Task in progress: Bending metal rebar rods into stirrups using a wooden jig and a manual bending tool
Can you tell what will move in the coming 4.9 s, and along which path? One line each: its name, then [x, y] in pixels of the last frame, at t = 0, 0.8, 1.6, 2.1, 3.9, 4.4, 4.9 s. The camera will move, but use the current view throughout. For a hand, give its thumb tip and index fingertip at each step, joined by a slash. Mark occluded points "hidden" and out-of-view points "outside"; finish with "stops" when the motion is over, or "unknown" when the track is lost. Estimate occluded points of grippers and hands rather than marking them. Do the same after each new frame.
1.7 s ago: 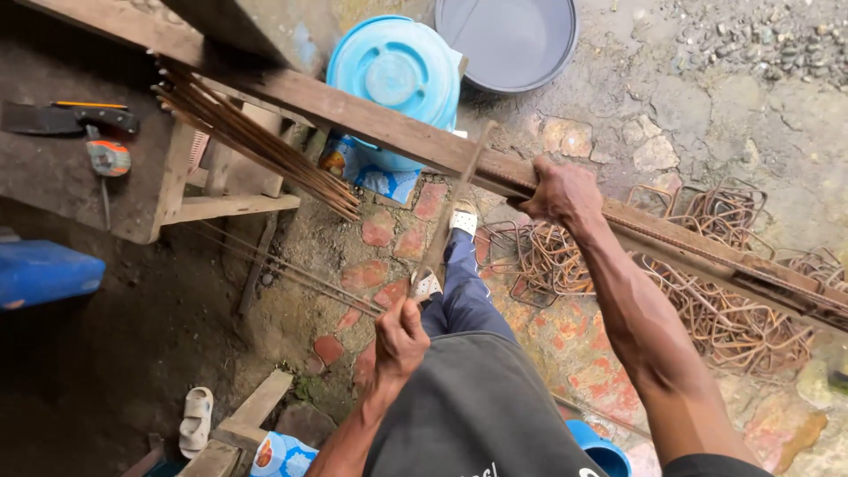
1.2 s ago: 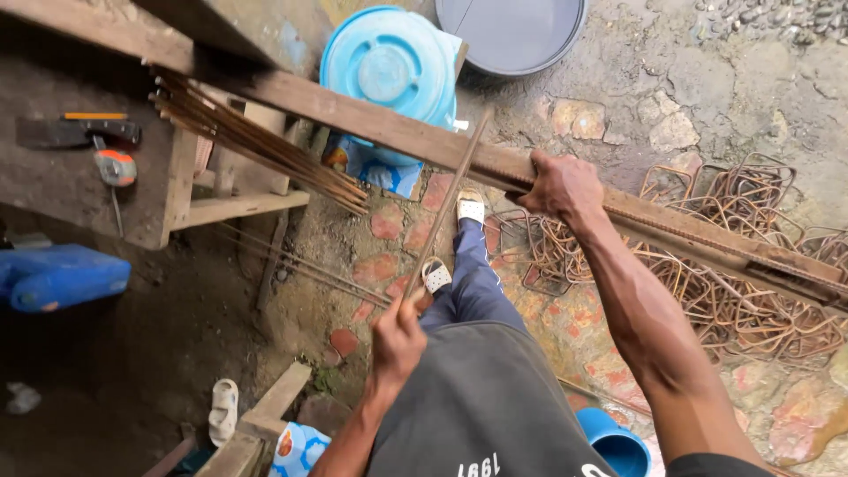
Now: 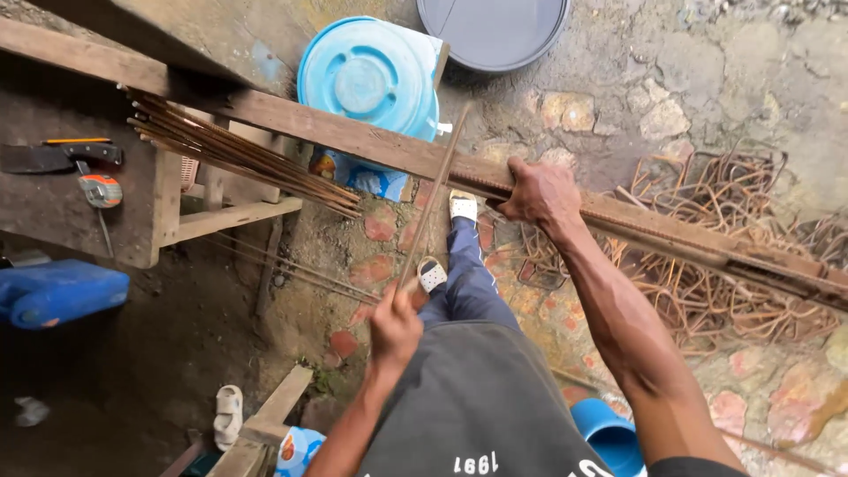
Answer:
hacksaw with rebar frame: [435, 196] [449, 106] [374, 401] [367, 333] hidden hidden [454, 339]
straight rusty rebar rod: [649, 232] [649, 232] [649, 232] [707, 249] [733, 213] outside outside
left hand: [401, 292]/[407, 285] [417, 207]/[426, 224] [386, 418]/[398, 435] [384, 391]/[375, 373] unknown
right hand: [506, 207]/[516, 181] [493, 203]/[516, 182] [605, 297]/[604, 310] [730, 265]/[754, 243] [822, 259]/[803, 252] outside outside

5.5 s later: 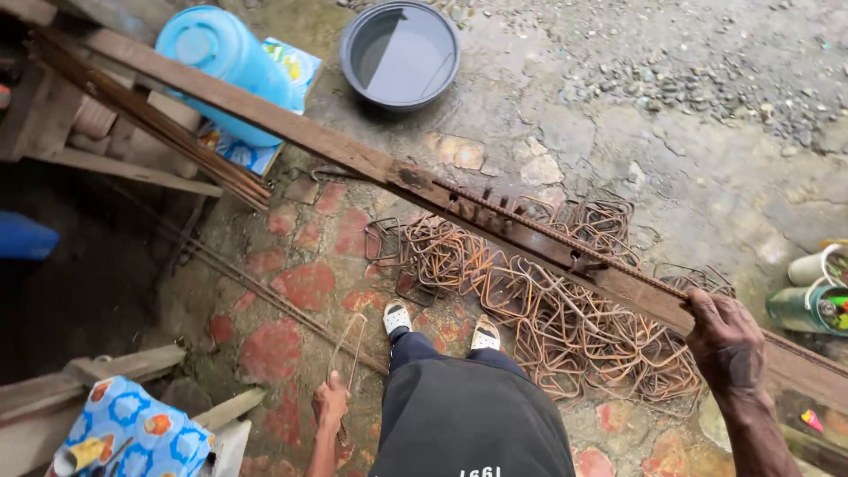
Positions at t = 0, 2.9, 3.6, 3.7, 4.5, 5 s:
hacksaw with rebar frame: [346, 355] [321, 306] [335, 338] [332, 335] [392, 193] [533, 216]
straight rusty rebar rod: [656, 284] [660, 287] [732, 316] [725, 311] [715, 303] [717, 308]
left hand: [334, 369]/[342, 392] [316, 317]/[309, 330] [323, 356]/[327, 381] [321, 360]/[324, 379] [366, 346]/[399, 350] [481, 298]/[482, 315]
right hand: [707, 306]/[688, 299] [707, 371]/[710, 352] [781, 342]/[764, 327] [779, 340]/[756, 326] [759, 335]/[738, 308] [741, 324]/[746, 312]

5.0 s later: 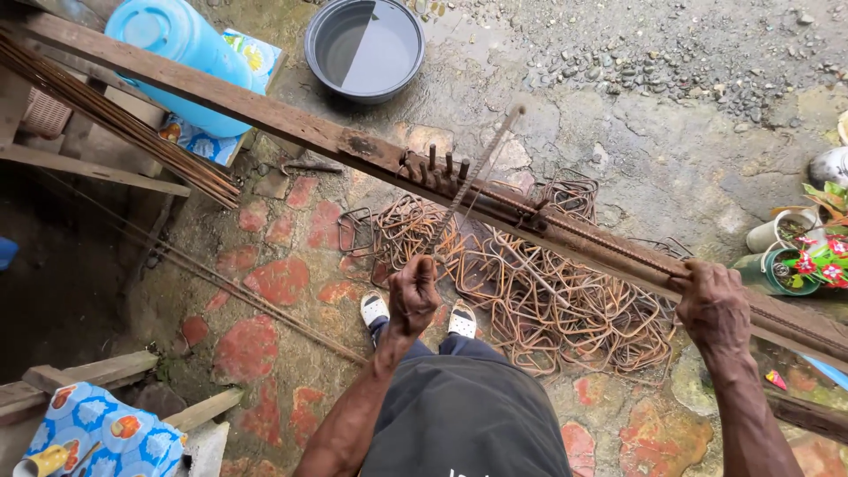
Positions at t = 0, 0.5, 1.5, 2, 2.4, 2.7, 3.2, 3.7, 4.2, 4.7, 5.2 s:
hacksaw with rebar frame: [474, 179] [473, 184] [460, 214] [484, 153] [491, 144] [470, 195] [491, 145] [488, 144] [490, 136] [455, 224] [463, 215]
straight rusty rebar rod: [662, 268] [668, 270] [659, 270] [642, 261] stops
left hand: [427, 261]/[432, 281] [431, 265]/[436, 282] [420, 301]/[425, 307] [447, 242]/[452, 247] [459, 230]/[466, 228] [427, 294]/[430, 295] [454, 232]/[456, 240] [451, 228]/[457, 232] [460, 202]/[465, 214] [413, 309]/[414, 321] [413, 308]/[417, 319]
right hand: [683, 280]/[688, 269] [677, 275]/[681, 268] [555, 257]/[606, 242] [551, 261]/[600, 247] [553, 260]/[603, 245] [551, 260]/[601, 244] [551, 261]/[600, 247] [550, 260]/[601, 246] [501, 232]/[550, 219] [510, 224]/[549, 221] [504, 234]/[552, 222]

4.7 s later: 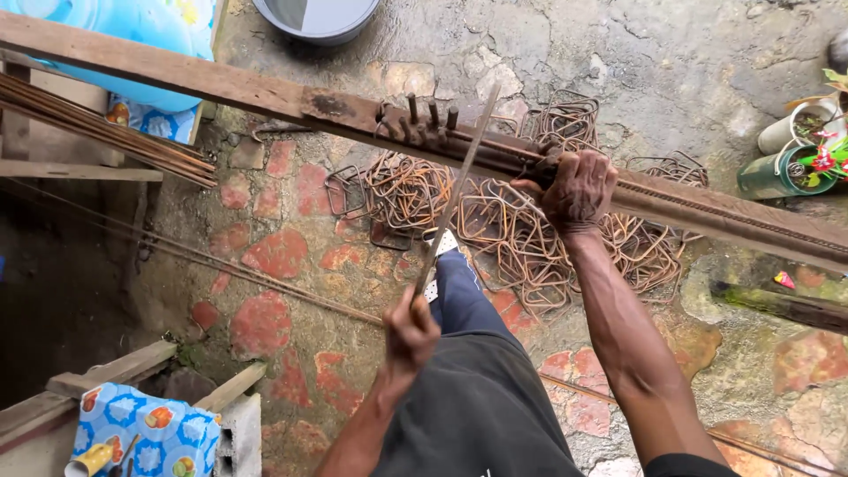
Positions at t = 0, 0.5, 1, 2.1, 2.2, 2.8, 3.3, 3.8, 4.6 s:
hacksaw with rebar frame: [458, 188] [466, 176] [496, 90] [498, 66] [498, 79] [485, 114] [456, 163] [456, 207] [500, 76]
left hand: [424, 291]/[427, 300] [424, 287]/[430, 296] [457, 214]/[458, 217] [465, 179]/[467, 190] [460, 190]/[462, 203] [463, 188]/[463, 203] [441, 225]/[443, 224] [421, 311]/[421, 325] [454, 212]/[456, 210]
right hand: [520, 177]/[563, 168] [516, 192]/[568, 170] [516, 196]/[569, 170] [514, 187]/[568, 169] [515, 188]/[569, 170] [517, 184]/[572, 168] [510, 190]/[568, 172] [518, 193]/[567, 176] [521, 187]/[566, 174]

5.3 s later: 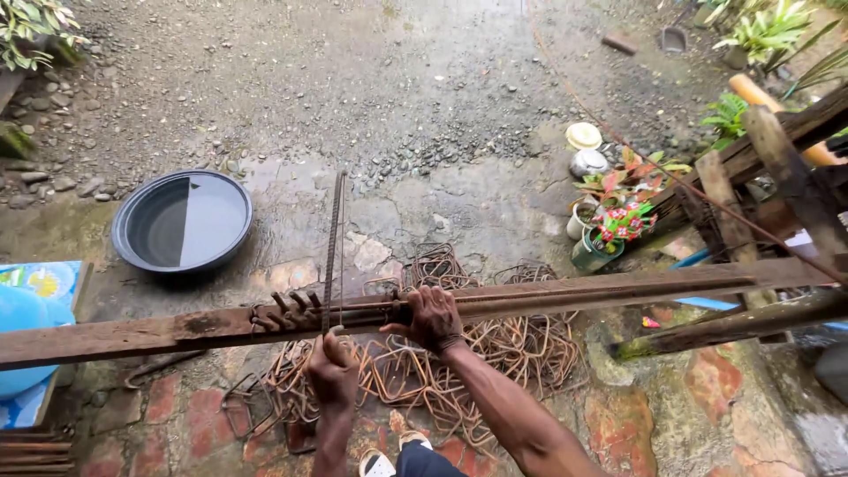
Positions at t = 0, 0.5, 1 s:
hacksaw with rebar frame: [334, 252] [329, 299] [336, 394]
left hand: [329, 339]/[340, 347] [332, 364]/[343, 366] [339, 459]/[337, 440]

